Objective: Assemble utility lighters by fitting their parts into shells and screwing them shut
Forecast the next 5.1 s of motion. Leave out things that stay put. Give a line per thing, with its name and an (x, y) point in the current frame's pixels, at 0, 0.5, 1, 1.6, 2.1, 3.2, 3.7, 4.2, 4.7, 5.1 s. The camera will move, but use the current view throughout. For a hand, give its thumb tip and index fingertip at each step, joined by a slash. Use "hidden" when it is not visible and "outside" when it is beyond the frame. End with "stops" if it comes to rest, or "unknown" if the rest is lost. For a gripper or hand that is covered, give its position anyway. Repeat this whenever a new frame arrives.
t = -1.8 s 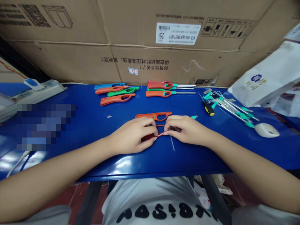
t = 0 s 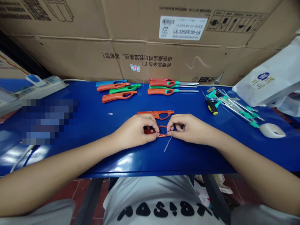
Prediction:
teal plastic trigger: hidden hidden hidden hidden hidden hidden hidden hidden (218, 95) (167, 124)
left hand: (156, 135)/(160, 135) (156, 137)/(160, 136) (155, 137)/(159, 137) (156, 137)/(159, 137) (156, 136)/(160, 135) (155, 134)/(160, 134) (155, 133)/(158, 135) (154, 133)/(159, 134) (155, 131)/(161, 130) (160, 130)/(165, 118)
right hand: (171, 133)/(169, 133) (174, 133)/(169, 134) (172, 134)/(169, 137) (170, 132)/(168, 135) (172, 132)/(171, 135) (171, 130)/(170, 134) (172, 127)/(171, 131) (216, 101)/(217, 96) (215, 97)/(216, 96) (168, 123)/(166, 120)

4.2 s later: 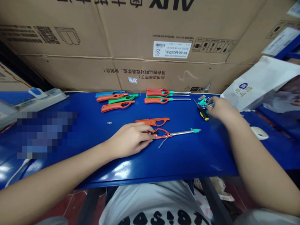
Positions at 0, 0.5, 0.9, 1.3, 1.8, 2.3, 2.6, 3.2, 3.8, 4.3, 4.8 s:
teal plastic trigger: hidden (208, 103) (163, 130) (160, 135) (158, 131) (158, 130) (159, 133) (160, 131) (158, 134) stops
left hand: (151, 140)/(156, 140) (152, 138)/(158, 136) (157, 137)/(161, 125) (158, 136)/(161, 133) (154, 133)/(157, 131) (154, 134)/(157, 130) (156, 134)/(156, 133) (154, 140)/(154, 133) (151, 140)/(155, 134) (152, 141)/(156, 136) (153, 140)/(160, 133)
right hand: (207, 108)/(208, 103) (206, 105)/(206, 104) (163, 130)/(163, 127) (161, 134)/(159, 131) (165, 135)/(163, 134) (165, 133)/(164, 134) (164, 135)/(163, 135) (167, 132)/(165, 134) (165, 135)/(164, 137) (165, 136)/(164, 139) (167, 137)/(165, 139)

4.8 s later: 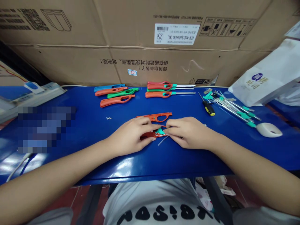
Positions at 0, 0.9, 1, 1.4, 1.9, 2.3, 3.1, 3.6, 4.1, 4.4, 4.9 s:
left hand: (154, 137)/(161, 129) (154, 138)/(162, 132) (154, 137)/(161, 134) (153, 137)/(159, 136) (153, 136)/(159, 136) (153, 136)/(159, 135) (154, 136)/(159, 135) (153, 135)/(159, 135) (148, 135)/(152, 128) (145, 135)/(150, 130) (148, 139)/(161, 132)
right hand: (169, 134)/(167, 135) (172, 135)/(169, 137) (173, 134)/(169, 137) (173, 136)/(168, 140) (174, 136)/(171, 141) (174, 135)/(169, 140) (173, 135)/(168, 139) (173, 135)/(167, 137) (191, 108)/(193, 108) (216, 103)/(213, 97) (217, 103)/(220, 100)

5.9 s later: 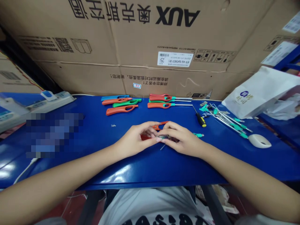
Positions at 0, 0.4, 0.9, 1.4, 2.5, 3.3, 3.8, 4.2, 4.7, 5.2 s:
small clear fuel tank with valve: (163, 137) (163, 133) (154, 133) (153, 133) (151, 133) stops
left hand: (160, 140)/(161, 125) (159, 136)/(159, 126) (159, 134)/(157, 139) (158, 137)/(157, 134) (158, 138)/(156, 134) (157, 136)/(155, 131) stops
right hand: (163, 140)/(156, 137) (164, 137)/(160, 128) (160, 138)/(159, 128) (166, 144)/(167, 144) (161, 142)/(161, 139) (160, 141)/(161, 139) (158, 136)/(161, 137) stops

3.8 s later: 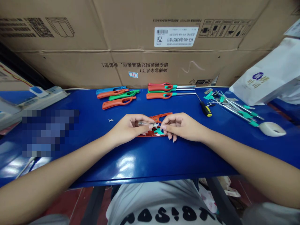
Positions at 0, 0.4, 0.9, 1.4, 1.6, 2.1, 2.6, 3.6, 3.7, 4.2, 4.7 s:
right hand: (158, 130)/(162, 130) (158, 130)/(162, 130) (159, 130)/(161, 130) (159, 130)/(161, 131) (158, 130)/(161, 131) (158, 130)/(161, 131) (159, 130)/(160, 132) (158, 125)/(161, 127) (158, 126)/(161, 127) (157, 126)/(161, 128) (158, 122)/(161, 127)

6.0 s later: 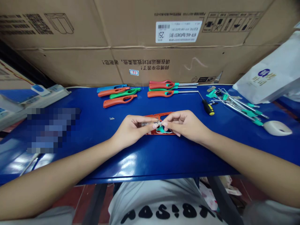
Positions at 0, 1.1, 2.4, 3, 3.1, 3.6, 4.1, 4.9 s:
small clear fuel tank with valve: (152, 124) (152, 123) (147, 130) (146, 129) (146, 129) hidden hidden hidden
left hand: (160, 127)/(160, 120) (160, 125)/(159, 120) (147, 132)/(150, 130) (150, 131)/(152, 130) (150, 131)/(151, 130) (153, 132)/(160, 132) (153, 133)/(160, 134) (154, 135)/(159, 136)
right hand: (159, 125)/(163, 127) (161, 122)/(163, 124) (168, 133)/(162, 125) (168, 132)/(162, 125) (168, 131)/(162, 125) (168, 129)/(165, 127) (168, 131)/(167, 132) (167, 131)/(167, 133)

